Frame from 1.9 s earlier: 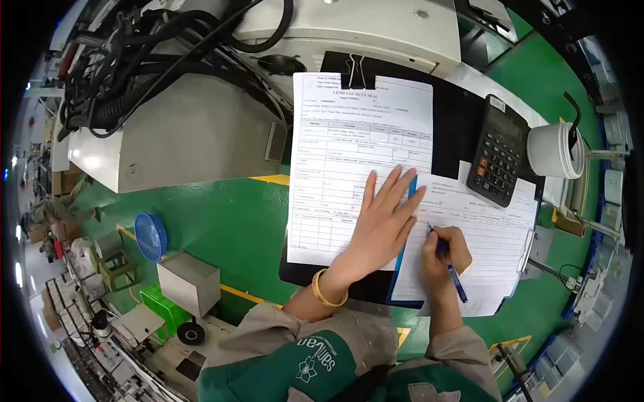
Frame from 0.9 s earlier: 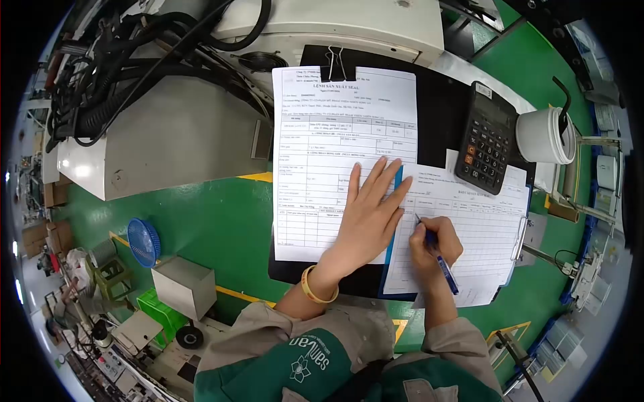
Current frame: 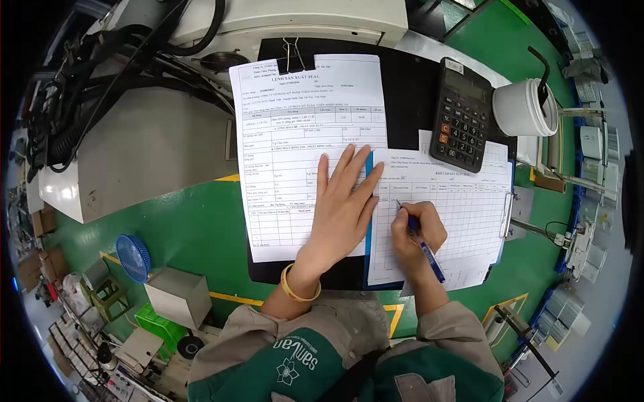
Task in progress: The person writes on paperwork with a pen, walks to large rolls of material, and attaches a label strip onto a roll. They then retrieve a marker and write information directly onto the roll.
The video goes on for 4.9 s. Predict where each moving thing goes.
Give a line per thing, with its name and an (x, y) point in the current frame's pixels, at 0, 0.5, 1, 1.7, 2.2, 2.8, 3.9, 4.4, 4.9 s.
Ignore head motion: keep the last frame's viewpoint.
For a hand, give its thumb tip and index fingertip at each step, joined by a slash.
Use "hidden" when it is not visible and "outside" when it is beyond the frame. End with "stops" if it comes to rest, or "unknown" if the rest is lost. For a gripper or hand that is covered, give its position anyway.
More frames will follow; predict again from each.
blue ballpoint pen: (422, 243) (429, 241) (427, 242) (436, 239) (447, 237) (438, 241) (439, 240) (441, 240) (448, 235)
right hand: (401, 211)/(405, 209) (407, 211)/(410, 210) (406, 211)/(410, 211) (416, 208)/(418, 206) (424, 210)/(427, 208) (417, 211)/(422, 209) (421, 210)/(425, 209) (421, 210)/(425, 209) (429, 208)/(430, 204)

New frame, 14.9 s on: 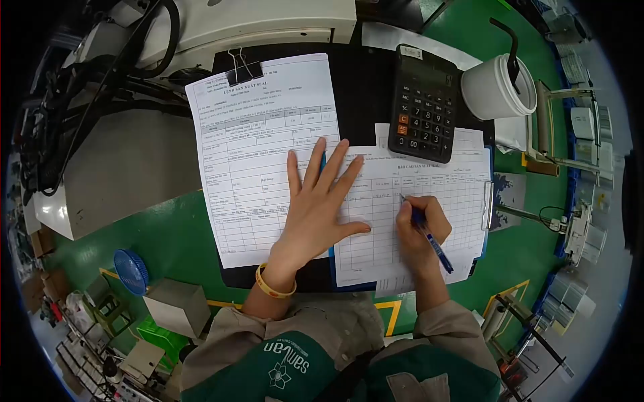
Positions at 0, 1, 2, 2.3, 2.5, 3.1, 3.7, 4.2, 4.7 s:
blue ballpoint pen: (428, 235) (426, 234) (368, 224) (368, 224) (368, 224) hidden hidden hidden hidden
left hand: (366, 232)/(359, 162) (367, 232)/(359, 161) (458, 331)/(471, 320) (416, 282)/(414, 266) (411, 271)/(405, 258) (500, 261)/(498, 255) (519, 264)/(516, 257) (536, 244)/(532, 238) (562, 235)/(559, 230)
right hand: (404, 204)/(408, 202) (404, 204)/(410, 203) (414, 345)/(412, 341) (388, 366)/(385, 364) (398, 353)/(395, 351) (475, 335)/(474, 332) (494, 327)/(491, 326) (537, 293)/(536, 291) (548, 282)/(546, 283)

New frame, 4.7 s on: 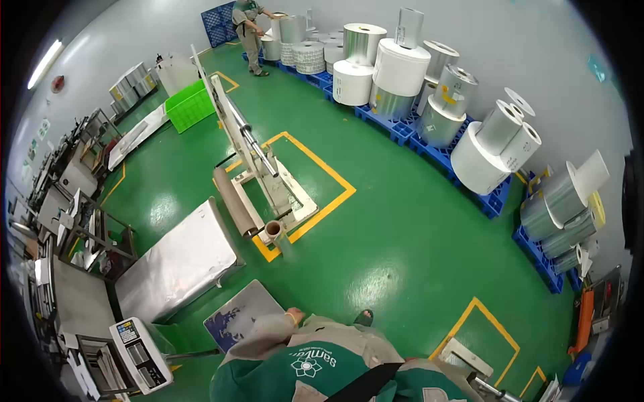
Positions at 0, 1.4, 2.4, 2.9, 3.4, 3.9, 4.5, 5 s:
left hand: (305, 313)/(299, 310) (317, 179)/(317, 186) (289, 103)/(285, 108) (266, 91)/(264, 95) (262, 62)/(260, 66) (246, 62)/(244, 65) (259, 43)/(258, 46) (270, 23)/(266, 26)
right hand: (407, 356)/(406, 359) (357, 115)/(356, 118) (354, 91)/(356, 94) (317, 73)/(317, 75) (310, 62)/(311, 64) (286, 47)/(286, 48) (291, 25)/(292, 25) (283, 15)/(285, 13)

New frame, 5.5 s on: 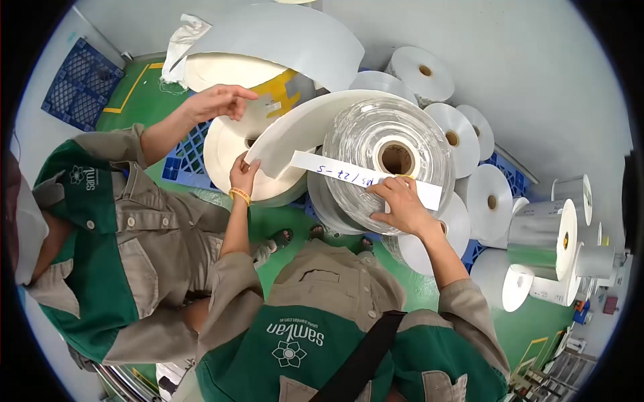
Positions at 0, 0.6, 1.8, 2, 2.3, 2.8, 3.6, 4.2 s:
long handwritten label strip: (364, 178) (371, 187) (395, 186) (413, 194) (455, 264) (374, 264) (339, 269) (390, 283)
small white printed sticker: hidden hidden (474, 169) (500, 188) (527, 283) (361, 277) (333, 254) (339, 226)
left hand: (259, 162)/(246, 153) (284, 207)/(280, 208) (346, 226)/(342, 221) (351, 235)/(341, 216) (343, 244)/(334, 215) (338, 221)/(335, 204) (335, 241)/(334, 237) (324, 211)/(323, 210)
right hand: (377, 219)/(372, 192) (404, 209)/(403, 201) (487, 172)/(500, 150) (513, 195)/(535, 171) (529, 293)/(573, 261) (351, 283)/(346, 260) (328, 256)/(341, 231) (342, 248)/(346, 246)

